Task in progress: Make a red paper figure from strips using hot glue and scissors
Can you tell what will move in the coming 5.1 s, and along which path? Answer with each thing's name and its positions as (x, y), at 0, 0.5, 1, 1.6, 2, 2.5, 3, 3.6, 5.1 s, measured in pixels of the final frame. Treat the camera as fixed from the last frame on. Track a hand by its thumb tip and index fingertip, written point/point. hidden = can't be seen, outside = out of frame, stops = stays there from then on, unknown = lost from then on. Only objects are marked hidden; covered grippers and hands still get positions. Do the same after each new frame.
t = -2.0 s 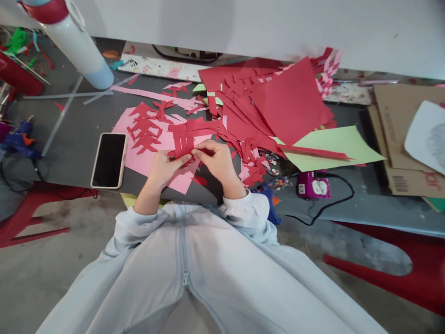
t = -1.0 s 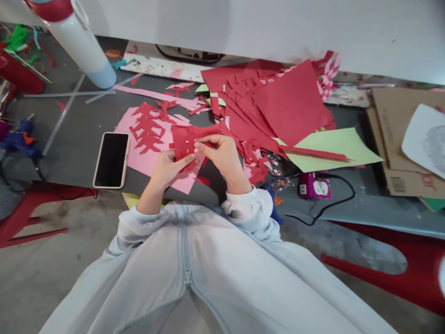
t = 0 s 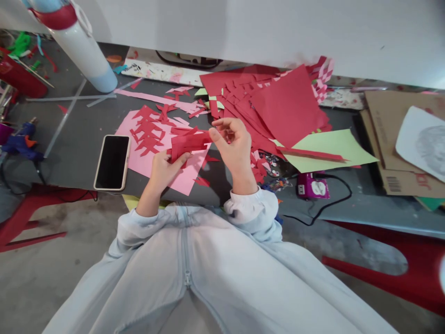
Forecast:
red woven paper strip figure: (188, 145) (188, 154) (192, 158) (193, 138) (196, 123) (199, 124) (201, 124) (199, 117) (205, 115)
left hand: (191, 153)/(188, 159) (193, 161)/(188, 166) (195, 158)/(180, 174) (197, 141)/(185, 150) (201, 128)/(189, 134) (203, 124)/(191, 133) (205, 124)/(200, 130) (201, 120)/(199, 124) (201, 120)/(195, 124)
right hand: (208, 130)/(210, 131) (196, 148)/(196, 149) (197, 146)/(198, 149) (204, 118)/(203, 125) (208, 115)/(208, 123) (211, 113)/(213, 124) (205, 124)/(210, 117) (204, 120)/(210, 115) (209, 111)/(208, 119)

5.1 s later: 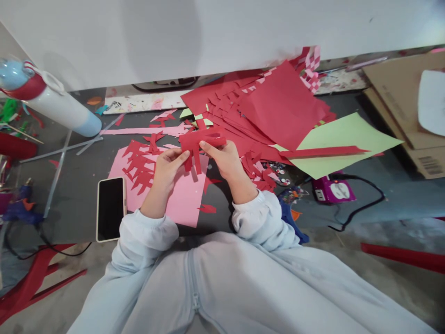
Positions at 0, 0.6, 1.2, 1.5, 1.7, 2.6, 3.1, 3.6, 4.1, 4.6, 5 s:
red woven paper strip figure: (195, 145) (194, 144) (194, 147) (195, 149) (196, 152) stops
left hand: (192, 152)/(187, 154) (191, 152)/(189, 155) (187, 150)/(186, 154) (189, 151)/(187, 154) (192, 153)/(190, 156) (193, 154)/(192, 160) (195, 155)/(193, 162) (188, 150)/(189, 160) (185, 149)/(186, 158) (182, 147)/(187, 153) (186, 150)/(181, 149)
right hand: (198, 143)/(200, 146) (189, 156)/(194, 156) (188, 159)/(201, 163) (204, 138)/(204, 144) (203, 139)/(207, 144) (207, 134)/(207, 144) (205, 137)/(206, 141) stops

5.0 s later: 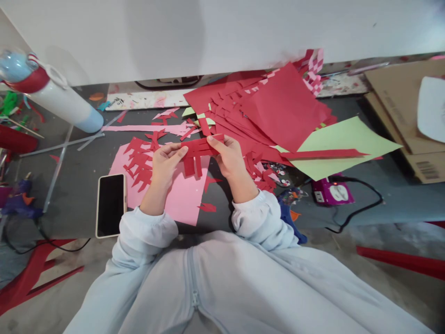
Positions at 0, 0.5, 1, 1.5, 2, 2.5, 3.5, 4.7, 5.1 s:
left hand: (189, 148)/(183, 147) (187, 148)/(181, 148) (181, 144)/(176, 148) (182, 144)/(178, 150) (197, 153)/(195, 155) (198, 153)/(196, 159) (200, 159)/(196, 154) (203, 162)/(194, 161) (192, 158)/(185, 149)
right hand: (206, 137)/(208, 142) (209, 136)/(210, 139) (201, 142)/(201, 144) (198, 143)/(200, 154) (200, 140)/(203, 156) (201, 139)/(202, 155) (199, 141)/(204, 149) (201, 151)/(200, 153) (200, 150)/(202, 153)

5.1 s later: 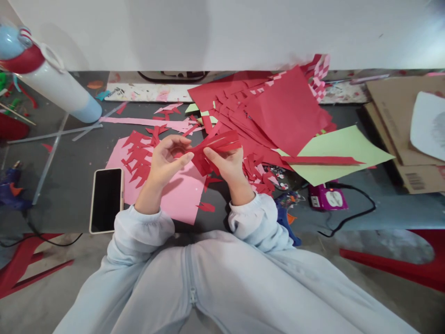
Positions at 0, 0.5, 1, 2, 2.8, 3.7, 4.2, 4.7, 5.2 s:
red woven paper strip figure: (206, 150) (211, 155) (212, 160) (208, 153) (206, 155) (204, 158) (206, 152) (198, 146) (198, 146)
left hand: (196, 156)/(188, 146) (205, 167)/(195, 158) (206, 178)/(199, 168) (199, 151)/(193, 153) (199, 154)/(191, 148) (194, 145)/(190, 157) (200, 158)/(193, 159) (192, 151)/(188, 156) (190, 149)/(185, 154)
right hand: (204, 148)/(205, 152) (203, 153)/(204, 152) (204, 161)/(202, 160) (205, 141)/(208, 144) (199, 146)/(204, 148) (196, 151)/(205, 154) (203, 141)/(207, 149) (197, 152)/(201, 154) (195, 155)/(198, 156)

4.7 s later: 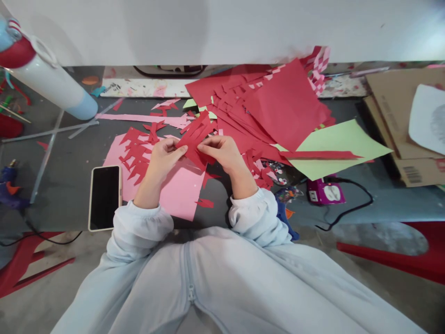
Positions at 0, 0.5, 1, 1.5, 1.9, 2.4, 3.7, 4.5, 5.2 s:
left hand: (190, 148)/(186, 152) (188, 145)/(182, 150) (189, 141)/(183, 148) (183, 135)/(180, 143) (180, 134)/(179, 143) (182, 134)/(179, 142) (201, 150)/(198, 154) (202, 152)/(199, 156) (199, 151)/(193, 157)
right hand: (194, 148)/(198, 150) (192, 151)/(196, 153) (192, 149)/(195, 151) (192, 149)/(195, 153) (191, 149)/(194, 157) (191, 148)/(195, 157) (196, 140)/(200, 148) (198, 139)/(205, 148) (199, 137)/(205, 147)

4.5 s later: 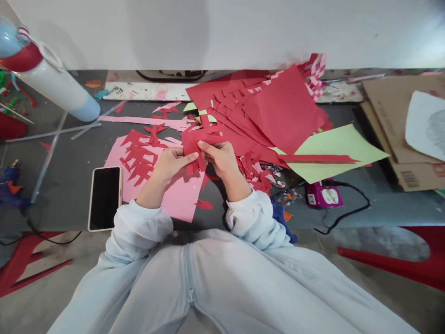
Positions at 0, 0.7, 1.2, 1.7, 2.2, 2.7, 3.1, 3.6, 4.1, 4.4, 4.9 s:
left hand: (201, 154)/(198, 158) (199, 153)/(192, 158) (203, 159)/(196, 157) (204, 157)/(198, 156) (203, 158)/(199, 159) (202, 155)/(197, 153) (202, 154)/(197, 152) (198, 152)/(194, 148) (196, 148)/(193, 152) (199, 150)/(197, 151) (200, 151)/(196, 148)

